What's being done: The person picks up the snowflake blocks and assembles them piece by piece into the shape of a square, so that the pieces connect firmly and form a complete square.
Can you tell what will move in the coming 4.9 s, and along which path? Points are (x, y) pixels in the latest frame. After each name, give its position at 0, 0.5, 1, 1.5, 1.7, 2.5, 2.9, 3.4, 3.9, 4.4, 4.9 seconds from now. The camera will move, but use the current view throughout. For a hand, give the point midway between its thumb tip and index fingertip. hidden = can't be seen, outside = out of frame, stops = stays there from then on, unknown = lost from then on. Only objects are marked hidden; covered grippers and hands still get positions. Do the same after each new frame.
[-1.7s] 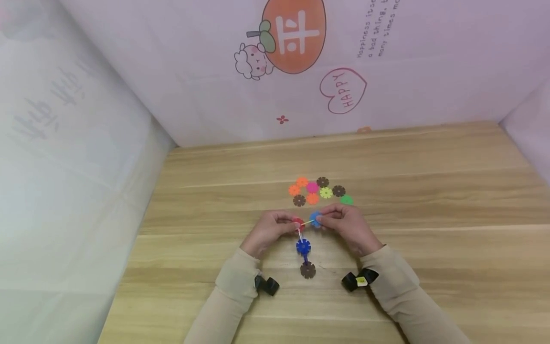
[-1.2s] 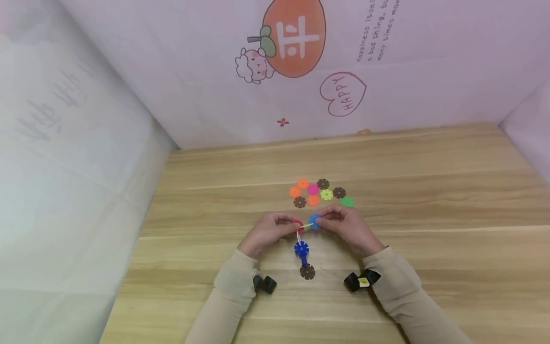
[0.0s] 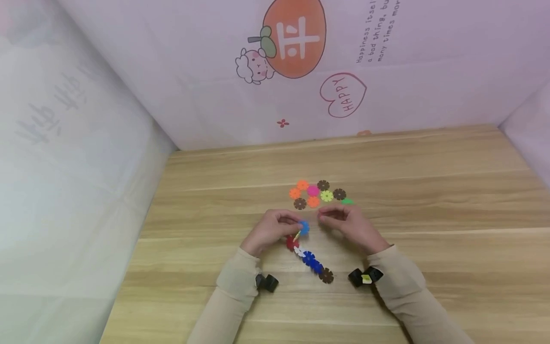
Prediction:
multicolored snowflake block chain: (302, 252) (300, 251) (301, 251) (301, 250) (301, 250) (301, 251) (301, 250) (299, 252) (299, 253) (300, 253) (296, 237)
green snowflake block: (347, 202) (347, 202) (346, 203) (346, 206) (344, 208) (316, 208) (303, 213) (301, 217) (300, 221) (300, 222) (288, 212)
left hand: (309, 226) (302, 224) (300, 225) (301, 226) (301, 226) (302, 226) (302, 226) (303, 226) (303, 227) (304, 226) (294, 219)
right hand: (325, 217) (360, 198) (352, 202) (350, 206) (348, 207) (322, 208) (310, 215) (308, 217) (307, 219) (306, 219) (327, 200)

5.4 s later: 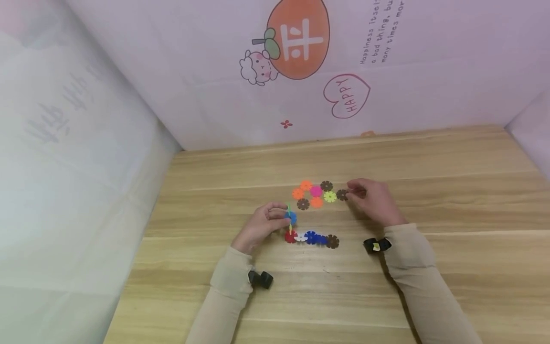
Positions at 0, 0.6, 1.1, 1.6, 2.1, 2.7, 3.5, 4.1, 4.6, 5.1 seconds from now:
multicolored snowflake block chain: (298, 237) (298, 240) (297, 240) (297, 241) (297, 241) (296, 242) (296, 244) (295, 246) stops
green snowflake block: (289, 209) (289, 211) (289, 211) (290, 212) (291, 212) (293, 213) (293, 215) (293, 217) (291, 217) (289, 220)
brown snowflake block: (342, 195) (342, 194) (344, 198) (332, 195) (319, 196) (299, 199) (292, 204) (293, 208) (291, 207) (289, 211)
right hand: (353, 192) (347, 193) (349, 198) (340, 194) (327, 195) (305, 198) (298, 204) (313, 194) (346, 192) (337, 197)

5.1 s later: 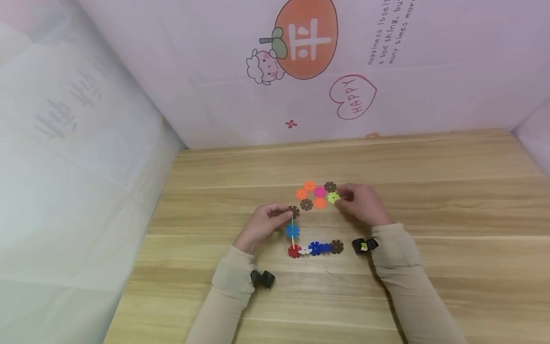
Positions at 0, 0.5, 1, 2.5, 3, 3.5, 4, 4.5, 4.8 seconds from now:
green snowflake block: (293, 221) (294, 221) (293, 221) (296, 225) (295, 227) (300, 228) (299, 230) stops
yellow snowflake block: (333, 198) (331, 199) (333, 203) (306, 215) stops
left hand: (299, 214) (298, 214) (298, 214) (302, 218) (301, 220) (307, 217) stops
right hand: (342, 198) (336, 198) (339, 203) (314, 218) (313, 221) (313, 219) (331, 210) (335, 206) (327, 206)

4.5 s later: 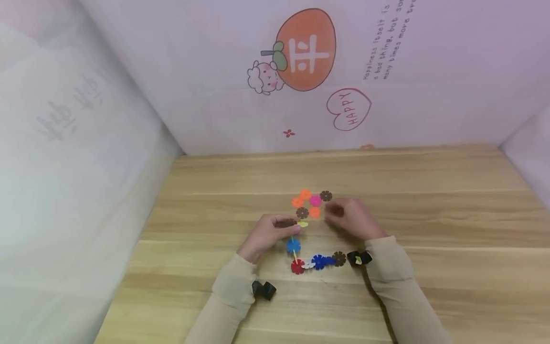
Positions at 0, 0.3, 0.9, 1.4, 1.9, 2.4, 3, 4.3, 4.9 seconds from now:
orange snowflake block: (315, 212) (315, 212) (315, 212) (320, 219) (312, 222) (311, 222) (308, 224) stops
right hand: (330, 213) (323, 213) (320, 214) (326, 219) (319, 220) (318, 221) (315, 225) (323, 216) (312, 211)

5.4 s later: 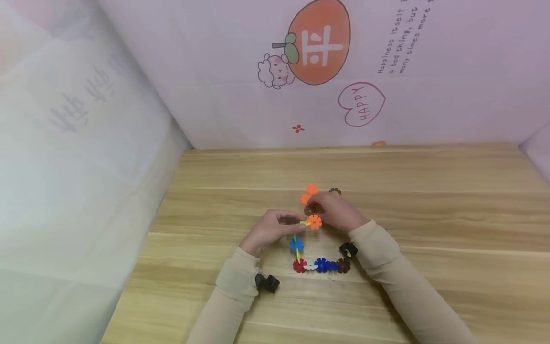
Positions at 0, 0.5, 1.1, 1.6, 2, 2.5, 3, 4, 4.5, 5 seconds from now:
multicolored snowflake block chain: (302, 260) (302, 260) (303, 259) (303, 258) (303, 259) (303, 260) (305, 264) (306, 271) (306, 272) (311, 269)
green snowflake block: (296, 237) (295, 237) (296, 237) (296, 236) (296, 237) (296, 237) (296, 240) (292, 257) (291, 260) (296, 260)
yellow snowflake block: (306, 223) (307, 224) (307, 223) (306, 221) (307, 223) (306, 224) (307, 225) (294, 242) stops
orange snowflake block: (315, 222) (315, 223) (315, 222) (315, 221) (315, 222) (314, 223) (315, 225) (303, 235) (300, 238) (299, 237)
brown snowflake block: (309, 209) (315, 210) (324, 214) (329, 219) (327, 221) (326, 222) (326, 222) (310, 226) (306, 227) (303, 225)
right hand: (315, 211) (320, 213) (331, 216) (334, 223) (334, 225) (331, 226) (331, 225) (316, 227) (320, 221) (340, 205)

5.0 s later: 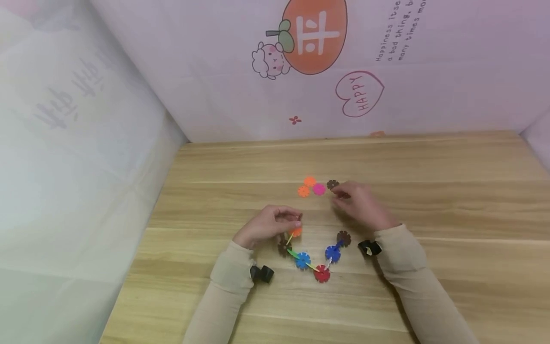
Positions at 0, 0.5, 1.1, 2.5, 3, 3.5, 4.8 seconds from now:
brown snowflake block: (333, 184) (332, 185) (333, 188) (310, 206) (305, 211) (304, 216) (305, 219)
right hand: (338, 198) (340, 187) (338, 189) (317, 204) (312, 209) (310, 214) (312, 217)

